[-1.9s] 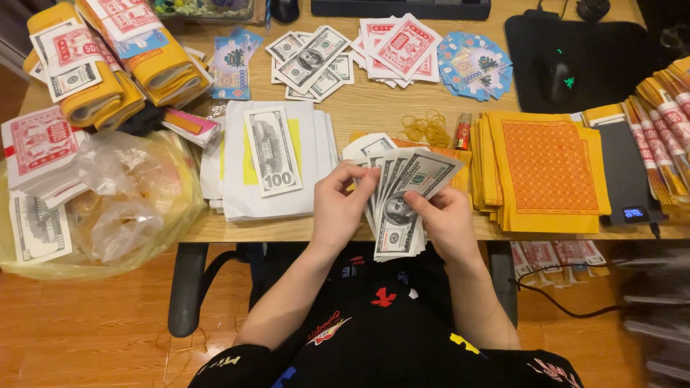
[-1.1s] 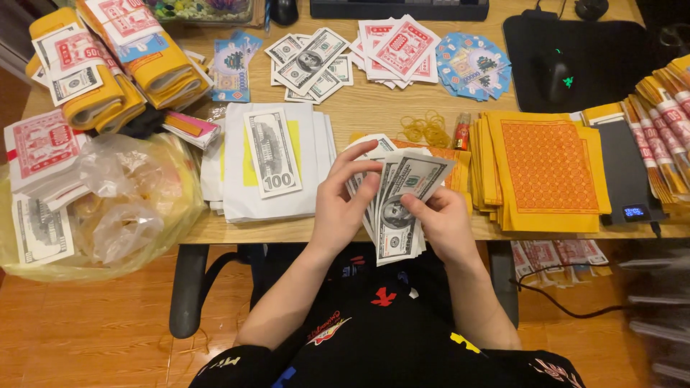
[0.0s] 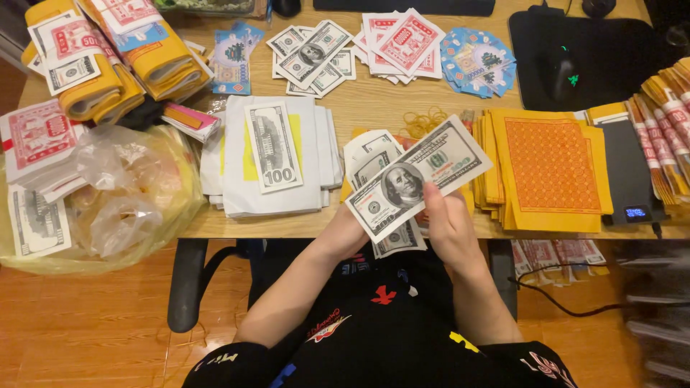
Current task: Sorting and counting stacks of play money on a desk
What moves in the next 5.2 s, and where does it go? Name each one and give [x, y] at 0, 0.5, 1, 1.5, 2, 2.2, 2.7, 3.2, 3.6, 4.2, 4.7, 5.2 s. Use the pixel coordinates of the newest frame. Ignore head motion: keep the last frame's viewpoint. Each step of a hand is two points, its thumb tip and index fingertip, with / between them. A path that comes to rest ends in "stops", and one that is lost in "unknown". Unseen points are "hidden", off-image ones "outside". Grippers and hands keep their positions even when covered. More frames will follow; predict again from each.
small bunch of play $100 bills: [392, 224] [334, 131] [310, 53] [307, 59] stops
thin stack of play $100 bills: [418, 179] [502, 159] [498, 156] [477, 159] [486, 164] [484, 165] [485, 168] [484, 157] [443, 136] [432, 162] [393, 167] [398, 171]
thick fanned stack of play $100 bills: [375, 160] [375, 160] [375, 160] [375, 160] [375, 160] [375, 160] [401, 163] [393, 74] [444, 97] [408, 128] [376, 153] [389, 160]
left hand: [380, 174]/[379, 158] [361, 127]/[351, 115] [303, 40]/[307, 33] [290, 90]/[265, 111] [303, 147]/[272, 109] [309, 141]/[275, 99] [367, 184]/[400, 159] [394, 110]/[383, 113] [419, 143]/[429, 126] [392, 177]/[398, 149] [396, 152]/[391, 155] [389, 160]/[390, 156]
right hand: [432, 189]/[420, 230] [504, 168]/[471, 177] [506, 164]/[498, 184] [482, 158]/[474, 166] [489, 163]/[485, 176] [483, 159]/[481, 178] [486, 160]/[491, 150] [486, 153]/[501, 140] [434, 148]/[438, 128] [425, 159]/[430, 138] [401, 167]/[426, 128] [395, 178]/[405, 157]

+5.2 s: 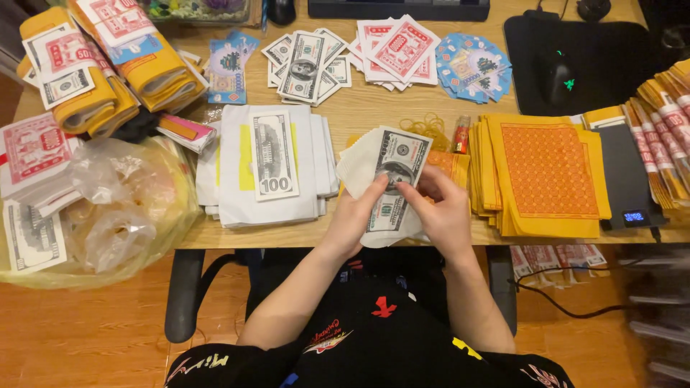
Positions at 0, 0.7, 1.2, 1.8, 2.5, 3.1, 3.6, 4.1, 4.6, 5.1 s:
thin stack of play $100 bills: [396, 180] [444, 188] [405, 220] [419, 205] [426, 204] [450, 193] [434, 196] [427, 198] [424, 196] [433, 198]
thick fanned stack of play $100 bills: [382, 183] [365, 183] [367, 187] [363, 191] [363, 185] [360, 190] [367, 190] [363, 185] [352, 183] [352, 187]
left hand: [386, 169]/[387, 164] [383, 182]/[378, 177] [401, 195]/[388, 180] [394, 192]/[382, 178] [376, 181]/[382, 180] [382, 183]/[366, 166] [372, 174]/[369, 166] [384, 183]/[377, 178] [393, 188]/[367, 171] [382, 180]/[366, 176]
right hand: [392, 187]/[402, 166] [438, 185]/[456, 156] [390, 197]/[397, 186] [406, 203]/[419, 183] [421, 179]/[430, 166] [439, 176]/[453, 157] [432, 173]/[437, 168] [423, 184]/[430, 177] [418, 181]/[427, 174] [423, 194]/[435, 170]

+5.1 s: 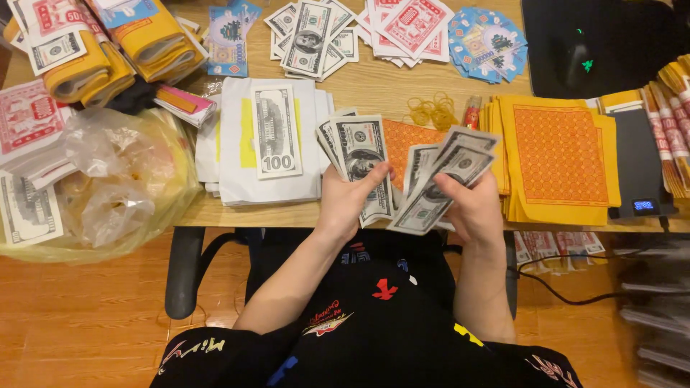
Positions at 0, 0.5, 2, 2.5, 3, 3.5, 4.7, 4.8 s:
thin stack of play $100 bills: [444, 179] [449, 119] [398, 129] [420, 131] stops
thick fanned stack of play $100 bills: [360, 165] [303, 144] [335, 135] [335, 144] [354, 151] [363, 151] [349, 151] [350, 150]
red lighter: [472, 113] hidden hidden [469, 110] [445, 83] hidden hidden hidden
left hand: [391, 159]/[374, 155] [323, 134]/[322, 126] [350, 131]/[350, 116] [340, 137]/[347, 112] [358, 137]/[379, 113] [341, 123]/[389, 116] [345, 121]/[386, 105] [342, 123]/[382, 105]
right hand: [432, 175]/[445, 150] [444, 110]/[460, 86] [389, 108]/[391, 82] [461, 102]/[483, 105] [448, 71]/[431, 53] [378, 161]/[362, 158] [369, 170]/[357, 160] [362, 172]/[360, 153]

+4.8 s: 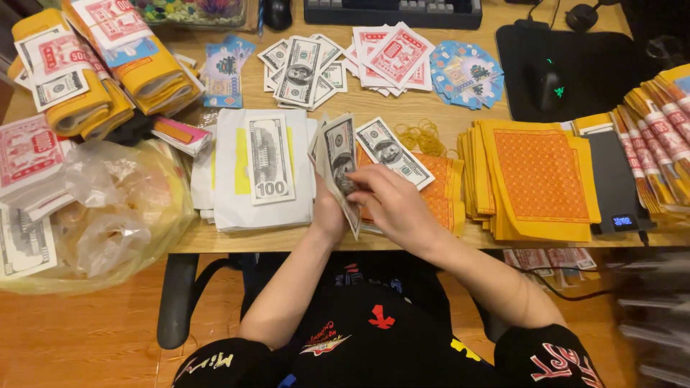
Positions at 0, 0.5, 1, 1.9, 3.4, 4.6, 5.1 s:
thick fanned stack of play $100 bills: [339, 175] [355, 194] [358, 189] [360, 183] [357, 179] [364, 177] [356, 182]
red lighter: hidden hidden [375, 199] [360, 191] [361, 188] [361, 192] [352, 190]
left hand: [330, 149]/[368, 132] [353, 158]/[399, 148] [334, 161]/[390, 155] [317, 140]/[382, 146] [294, 169]/[346, 169] [307, 152]/[378, 148] [332, 152]/[360, 156]
right hand: [351, 195]/[348, 177] [372, 207]/[360, 205] [374, 210]/[374, 191] [366, 196]/[363, 194] [366, 188]/[363, 179] [358, 200]/[368, 188] [349, 201]/[352, 178]

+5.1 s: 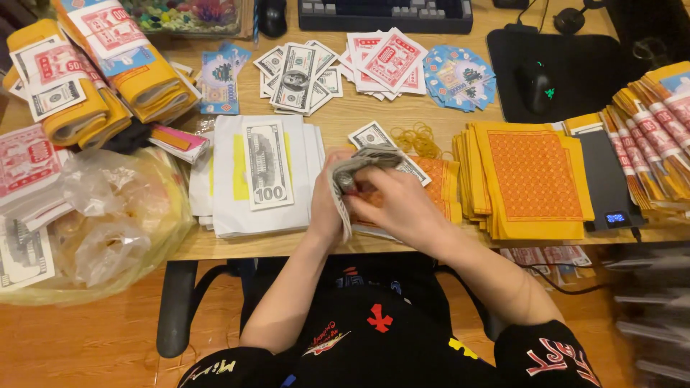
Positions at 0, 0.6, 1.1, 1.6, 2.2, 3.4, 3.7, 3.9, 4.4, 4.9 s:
thin stack of play $100 bills: [386, 150] [386, 150] [386, 150] [386, 150] [386, 150] [386, 150] [386, 150] [386, 150] [384, 153] [396, 138]
thick fanned stack of play $100 bills: [354, 183] [351, 148] [331, 119] [367, 136] [311, 139] [279, 168] stops
red lighter: [350, 191] [366, 173] [407, 147] [439, 127] stops
a few play $100 bills: hidden hidden hidden hidden hidden [331, 164] [382, 147] [408, 141] hidden hidden
left hand: [329, 154]/[357, 157] [344, 160]/[334, 148] [331, 142]/[303, 140] [359, 167]/[347, 150] [317, 162]/[291, 150] [328, 162]/[327, 178] [380, 145]/[373, 124] [383, 139]/[366, 112] [392, 185]/[385, 180] [387, 140]/[352, 114]
right hand: [347, 202]/[350, 179] [361, 176]/[359, 161] [427, 113]/[418, 104] [412, 102]/[418, 70] [357, 136]/[363, 109] [387, 133]/[388, 125] [409, 137]/[392, 130] [406, 137]/[405, 129] [385, 151]/[394, 129] [402, 131]/[402, 116]

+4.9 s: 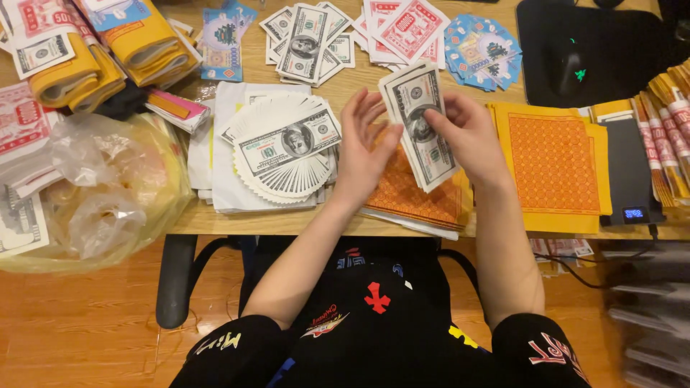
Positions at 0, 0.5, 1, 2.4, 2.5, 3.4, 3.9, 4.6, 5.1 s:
thin stack of play $100 bills: [420, 126] [365, 124] [349, 126] [295, 42] stops
thick fanned stack of play $100 bills: [288, 147] [288, 147] [288, 147] [281, 139] [281, 139] [276, 139] [275, 140] [256, 133] [256, 133]
a few play $100 bills: hidden hidden hidden hidden hidden [301, 128] [297, 131] [309, 123] [316, 133]
left hand: [404, 124]/[366, 92] [373, 128]/[375, 78] [353, 117]/[363, 89] [304, 170]/[299, 159] [306, 172]/[300, 159] [305, 168]/[299, 134] [306, 169]/[297, 129] [307, 145]/[312, 95] [324, 142]/[345, 118]
right hand: [420, 113]/[421, 97] [448, 145]/[436, 136] [396, 169]/[388, 162] [338, 105]/[311, 96] [338, 104]/[310, 91] [308, 96]/[297, 82] [301, 103]/[301, 103] [318, 118]/[302, 74] [355, 103]/[332, 70]

